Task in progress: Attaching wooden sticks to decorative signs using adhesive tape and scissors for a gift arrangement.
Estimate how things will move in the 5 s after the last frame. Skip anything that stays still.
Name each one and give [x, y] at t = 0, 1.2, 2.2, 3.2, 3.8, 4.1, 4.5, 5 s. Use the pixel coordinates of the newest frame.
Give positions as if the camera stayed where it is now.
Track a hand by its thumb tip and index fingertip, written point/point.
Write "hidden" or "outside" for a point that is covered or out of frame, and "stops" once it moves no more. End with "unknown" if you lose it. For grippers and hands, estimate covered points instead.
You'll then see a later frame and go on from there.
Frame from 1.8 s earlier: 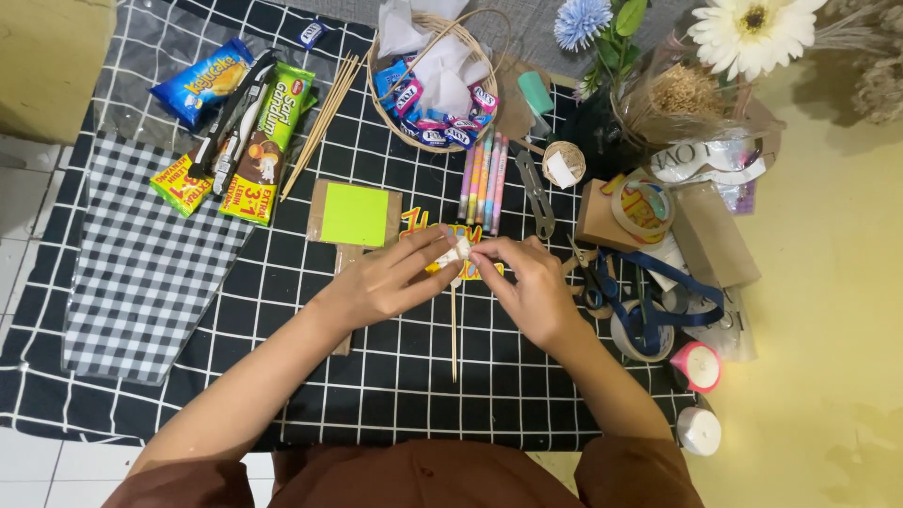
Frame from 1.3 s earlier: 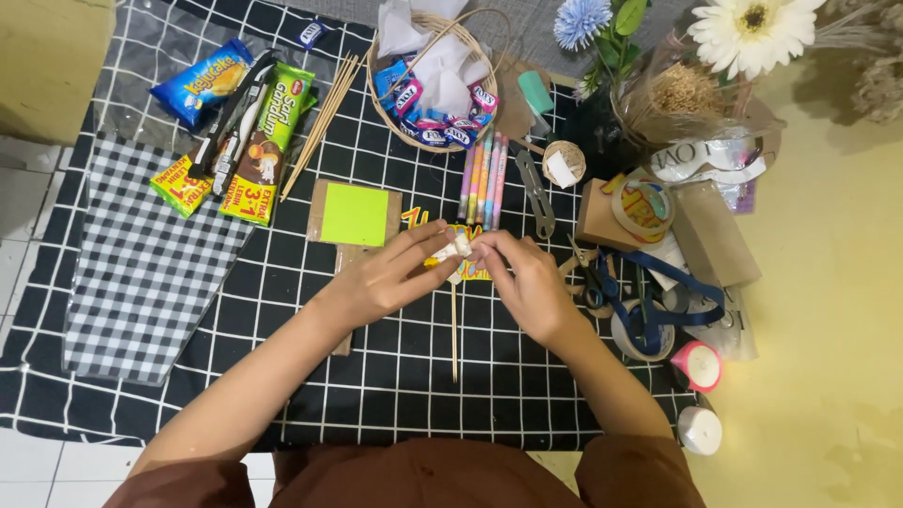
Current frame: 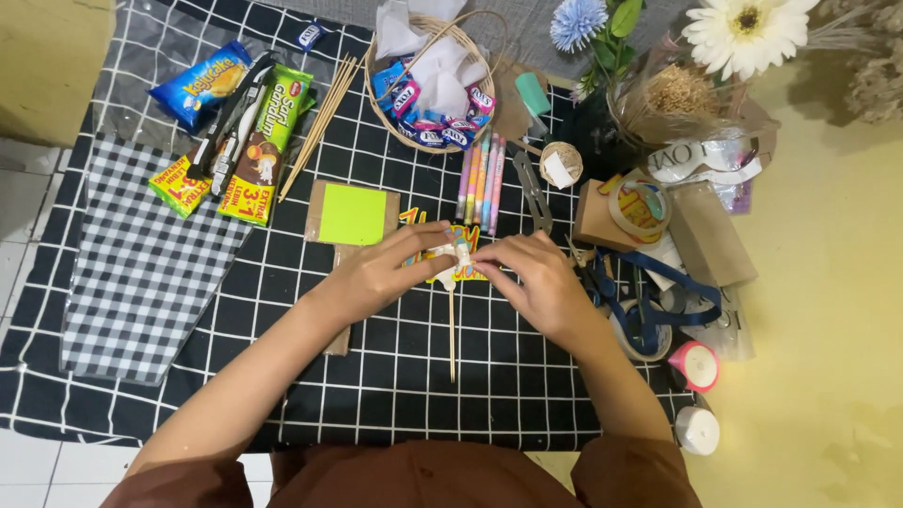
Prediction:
small white and yellow figure cutout: [450, 262] [449, 267] [442, 268] [440, 272] [443, 275] [444, 280] stops
left hand: [439, 269]/[456, 264] [434, 271]/[452, 268] [453, 287]/[457, 255] [448, 288]/[456, 263] [451, 292]/[459, 268] stops
right hand: [479, 265]/[471, 262] [475, 269]/[459, 249] [462, 275]/[455, 253] [462, 275]/[454, 260] [460, 285]/[457, 265] [460, 289]/[459, 271] [465, 285]/[454, 276] [475, 281]/[456, 278]

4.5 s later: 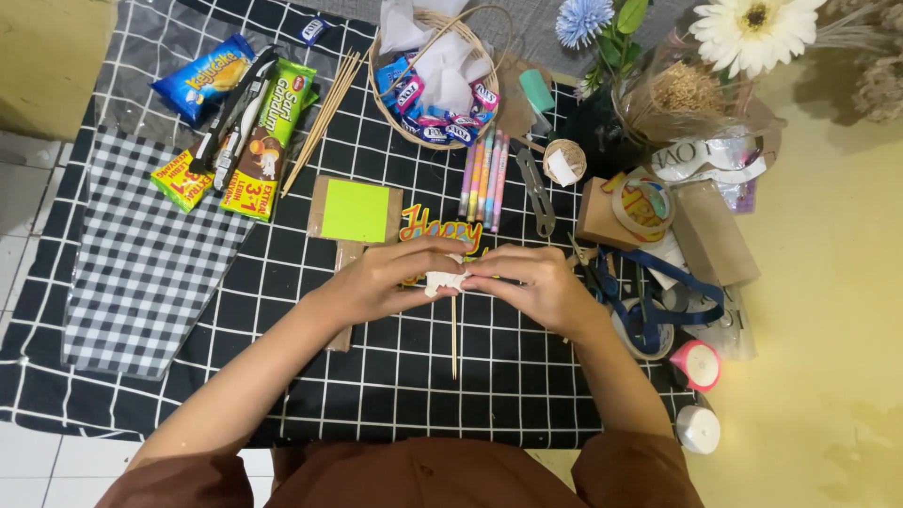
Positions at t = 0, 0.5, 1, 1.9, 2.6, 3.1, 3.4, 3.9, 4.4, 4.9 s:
small white and yellow figure cutout: [444, 279] [446, 279] [438, 274] [437, 292] [433, 289] [436, 298] stops
left hand: [453, 294]/[463, 276] [455, 293]/[466, 272] [454, 309]/[458, 261] [449, 327]/[464, 282] [444, 326]/[462, 278] stops
right hand: [468, 282]/[457, 272] [478, 277]/[459, 274] [472, 295]/[458, 296] [453, 323]/[451, 318] [452, 322]/[443, 315] [451, 330]/[450, 325] [453, 329]/[456, 320] [450, 328]/[449, 320] [451, 333]/[455, 321] [452, 335]/[450, 323]

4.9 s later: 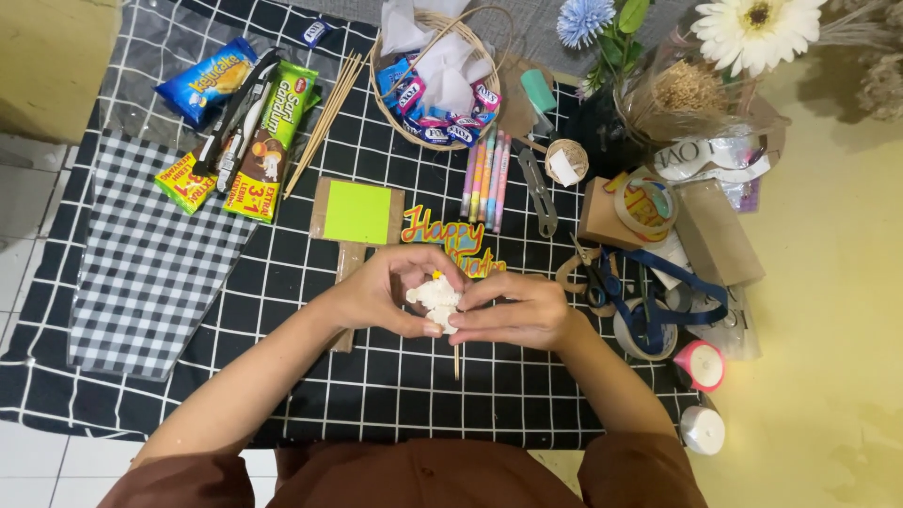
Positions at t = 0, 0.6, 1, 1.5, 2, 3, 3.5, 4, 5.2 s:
small white and yellow figure cutout: [435, 298] [438, 297] [441, 284] [454, 249] [450, 254] [446, 248] stops
left hand: [442, 331]/[462, 282] [442, 326]/[463, 278] [444, 325]/[455, 256] [456, 285]/[462, 236] [464, 283]/[469, 247] [466, 275]/[467, 216] stops
right hand: [453, 335]/[451, 323] [463, 327]/[460, 322] [469, 312]/[465, 307] [557, 250]/[551, 247] [487, 245]/[507, 231] [474, 240]/[493, 223] [472, 239]/[491, 219] [472, 239]/[487, 217] [470, 247]/[481, 205]

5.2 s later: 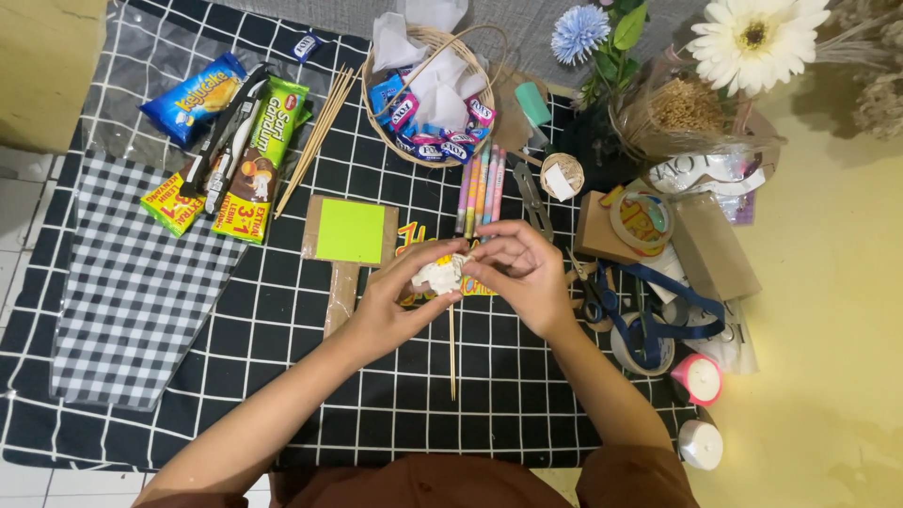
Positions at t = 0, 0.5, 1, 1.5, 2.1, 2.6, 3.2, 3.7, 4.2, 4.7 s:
left hand: [463, 300]/[464, 246] [461, 297]/[460, 243] [459, 298]/[461, 249] [458, 295]/[457, 245] [457, 297]/[461, 251] [457, 299]/[453, 232] [450, 299]/[446, 238] [449, 296]/[453, 250] [450, 294]/[464, 256] [449, 284]/[466, 249]
right hand: [466, 270]/[477, 228] [473, 264]/[474, 229] [468, 270]/[481, 221] [478, 260]/[481, 223] [475, 263]/[489, 224] [493, 247]/[484, 224] [488, 265]/[489, 225] [508, 250]/[504, 251] [494, 277]/[509, 264] [492, 258]/[494, 260]

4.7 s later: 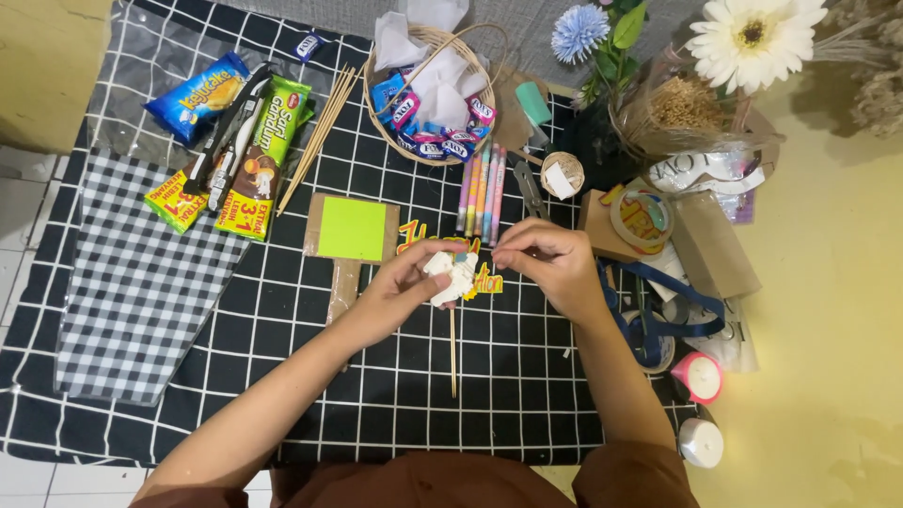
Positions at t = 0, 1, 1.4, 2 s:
small white and yellow figure cutout: [450, 278] [431, 283] [427, 289] [426, 291]
left hand: [450, 280]/[467, 245] [427, 260]/[453, 249] [430, 263]/[451, 262] [441, 271]/[450, 278]
right hand: [492, 254]/[495, 256] [473, 274]/[468, 273] [465, 284]/[461, 280] [448, 309]/[449, 298]

